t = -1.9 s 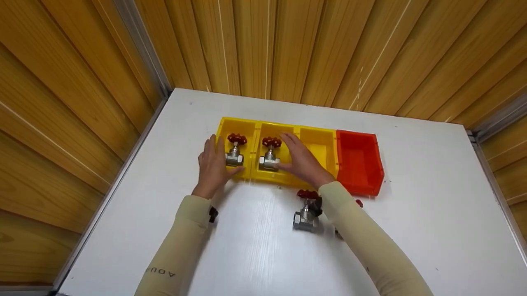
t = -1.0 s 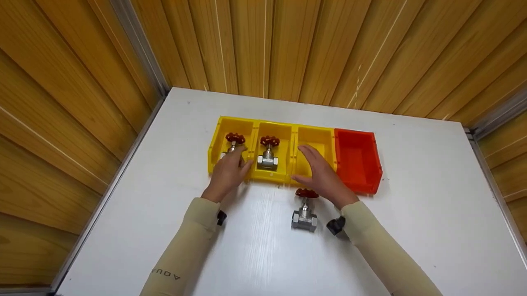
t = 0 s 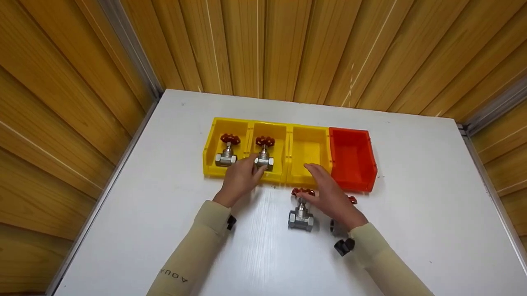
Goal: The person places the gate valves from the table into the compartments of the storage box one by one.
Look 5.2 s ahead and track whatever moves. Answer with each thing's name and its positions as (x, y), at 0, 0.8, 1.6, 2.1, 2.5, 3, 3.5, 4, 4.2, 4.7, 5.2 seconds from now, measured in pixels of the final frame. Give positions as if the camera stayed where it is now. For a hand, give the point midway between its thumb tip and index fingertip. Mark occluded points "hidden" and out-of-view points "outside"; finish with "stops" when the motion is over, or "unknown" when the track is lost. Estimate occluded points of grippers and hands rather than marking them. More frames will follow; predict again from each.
metal gate valve with red handwheel: (301, 210) (301, 210) (301, 210) (301, 210) (301, 210) (301, 209) (302, 209) (304, 208) (305, 208) (305, 203) (307, 198)
left hand: (268, 164) (280, 166) (287, 163) (292, 163) stops
right hand: (303, 182) (306, 202) (309, 212) (307, 212) (308, 212) (307, 211) (308, 212) (310, 211) (311, 210) (312, 206) (312, 200)

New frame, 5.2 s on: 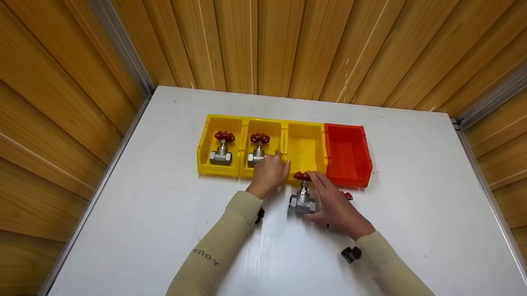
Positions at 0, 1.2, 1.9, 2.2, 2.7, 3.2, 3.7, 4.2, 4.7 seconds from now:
metal gate valve with red handwheel: (303, 195) (305, 181) (305, 173) (305, 169) (305, 164) (305, 161) (305, 158) (305, 155) (305, 152)
right hand: (308, 197) (311, 182) (310, 175) (310, 171) (310, 167) (309, 164) (310, 160) (310, 157) (309, 154)

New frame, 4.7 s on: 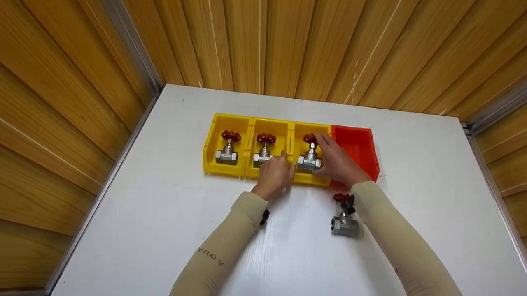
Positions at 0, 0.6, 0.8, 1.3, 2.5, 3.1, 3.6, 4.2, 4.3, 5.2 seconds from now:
right hand: (315, 156) (312, 156) (309, 157) (309, 157) (308, 157) (308, 156) (308, 156) (313, 152) (314, 152) (326, 163)

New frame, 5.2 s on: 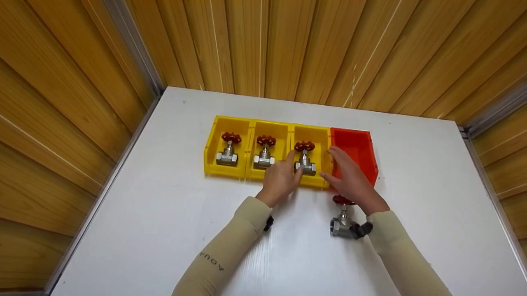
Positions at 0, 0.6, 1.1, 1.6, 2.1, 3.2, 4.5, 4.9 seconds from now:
left hand: (304, 162) (312, 167) (317, 169) (322, 170) (328, 169) (334, 170) (338, 172) (338, 173)
right hand: (326, 165) (338, 172) unknown

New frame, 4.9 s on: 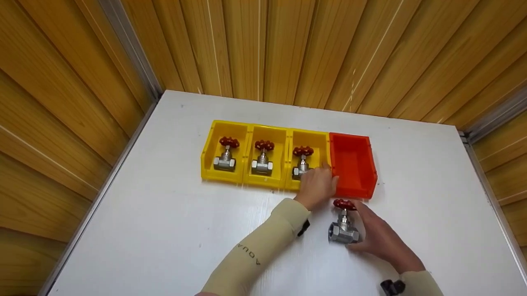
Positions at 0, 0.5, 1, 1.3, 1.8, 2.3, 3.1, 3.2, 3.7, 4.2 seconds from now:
metal gate valve with red handwheel: (344, 222) (349, 216) (353, 207) (354, 201) (355, 193) (355, 187) (352, 177) (352, 176) (353, 170) (353, 166)
right hand: (354, 225) (358, 218) (364, 210) (362, 205) (362, 196) (362, 190) (360, 181) (359, 181) (361, 173) (360, 169)

